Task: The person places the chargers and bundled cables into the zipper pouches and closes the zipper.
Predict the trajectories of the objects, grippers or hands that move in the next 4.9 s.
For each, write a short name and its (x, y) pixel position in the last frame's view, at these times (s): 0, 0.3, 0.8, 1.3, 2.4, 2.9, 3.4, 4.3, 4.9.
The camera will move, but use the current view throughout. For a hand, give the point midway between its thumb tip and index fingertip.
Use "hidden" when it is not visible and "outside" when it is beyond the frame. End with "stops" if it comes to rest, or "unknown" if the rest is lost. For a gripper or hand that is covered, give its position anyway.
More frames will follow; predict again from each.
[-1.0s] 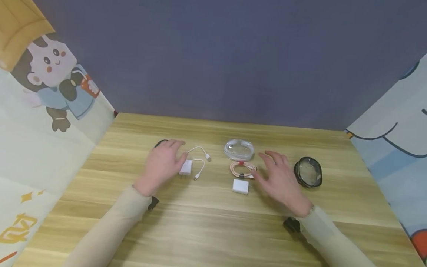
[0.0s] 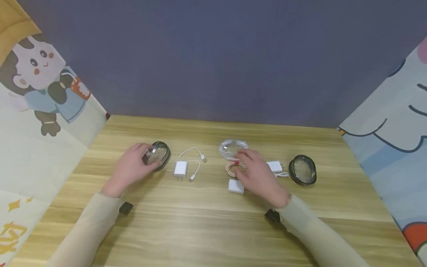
right hand: (237, 164) (229, 161) (215, 154) (206, 155) (203, 162) (205, 164) (207, 162) (207, 157) (204, 153)

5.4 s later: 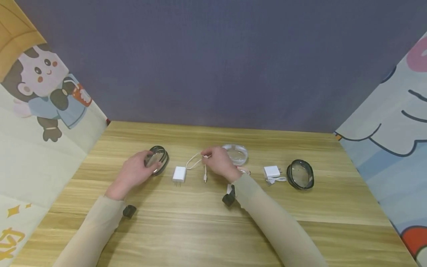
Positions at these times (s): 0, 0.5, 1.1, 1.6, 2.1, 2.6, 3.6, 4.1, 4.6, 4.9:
short white USB cable: (197, 162) (199, 161) (195, 158) (187, 157) (174, 157) (169, 159) (167, 160) stops
right hand: (203, 157) (205, 157) (203, 154) (194, 153) (182, 154) (175, 154) (169, 151) (167, 154) (167, 156) (166, 160)

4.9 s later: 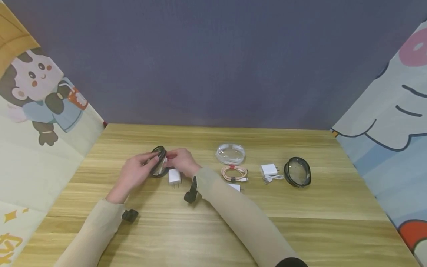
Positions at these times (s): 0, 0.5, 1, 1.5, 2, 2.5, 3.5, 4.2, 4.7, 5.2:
white wall charger: (174, 177) (174, 177) (174, 177) (174, 177) (174, 177) (174, 177) (174, 176) (173, 176) (173, 173) (172, 167)
right hand: (164, 161) (163, 162) (166, 160) (164, 162) (171, 158) (170, 160) (173, 180) (172, 179) (172, 174) (171, 168)

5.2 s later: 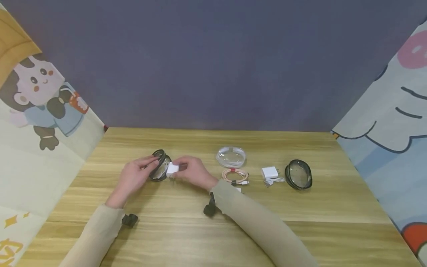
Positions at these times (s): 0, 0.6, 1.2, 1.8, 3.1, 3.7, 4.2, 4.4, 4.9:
white wall charger: (173, 170) (165, 166) (164, 164) (165, 163) (162, 162) (163, 162) (161, 163) (161, 164) (164, 166)
right hand: (172, 171) (164, 166) (161, 165) (164, 162) (182, 155) (185, 156) (189, 153) (189, 154) (186, 162)

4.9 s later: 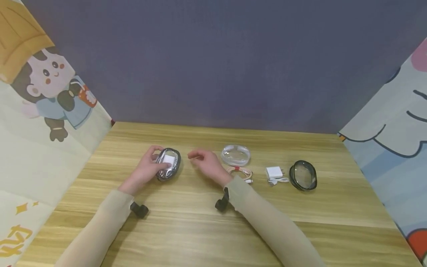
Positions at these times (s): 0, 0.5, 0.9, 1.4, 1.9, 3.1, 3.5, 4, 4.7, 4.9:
black-rimmed clear zipper pouch: (168, 164) (172, 166) (175, 172) (178, 177) (181, 180) (186, 168) (186, 168) (186, 167) (185, 175) (185, 176)
white wall charger: (169, 162) (172, 165) (176, 170) (179, 175) (183, 179) hidden hidden hidden (187, 174) (186, 176)
left hand: (167, 158) (172, 162) (177, 167) (179, 172) (183, 176) (187, 172) stops
right hand: (190, 159) (190, 163) (190, 160) (191, 164) (191, 162) (196, 167) (197, 166) (200, 164) (200, 159) (201, 158)

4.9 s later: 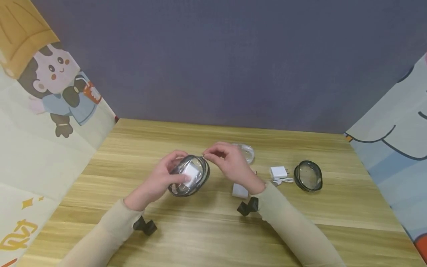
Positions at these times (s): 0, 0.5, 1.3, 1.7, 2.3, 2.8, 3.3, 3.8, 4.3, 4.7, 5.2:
black-rimmed clear zipper pouch: (189, 175) (192, 169) (192, 160) (188, 162) (188, 166) (190, 168) stops
white wall charger: (190, 174) (193, 168) (193, 156) (191, 158) (193, 159) (195, 162) stops
right hand: (205, 156) (208, 155) (214, 152) (212, 155) (211, 159) (214, 161) (218, 163) (219, 165) (214, 171) (215, 168) (214, 167)

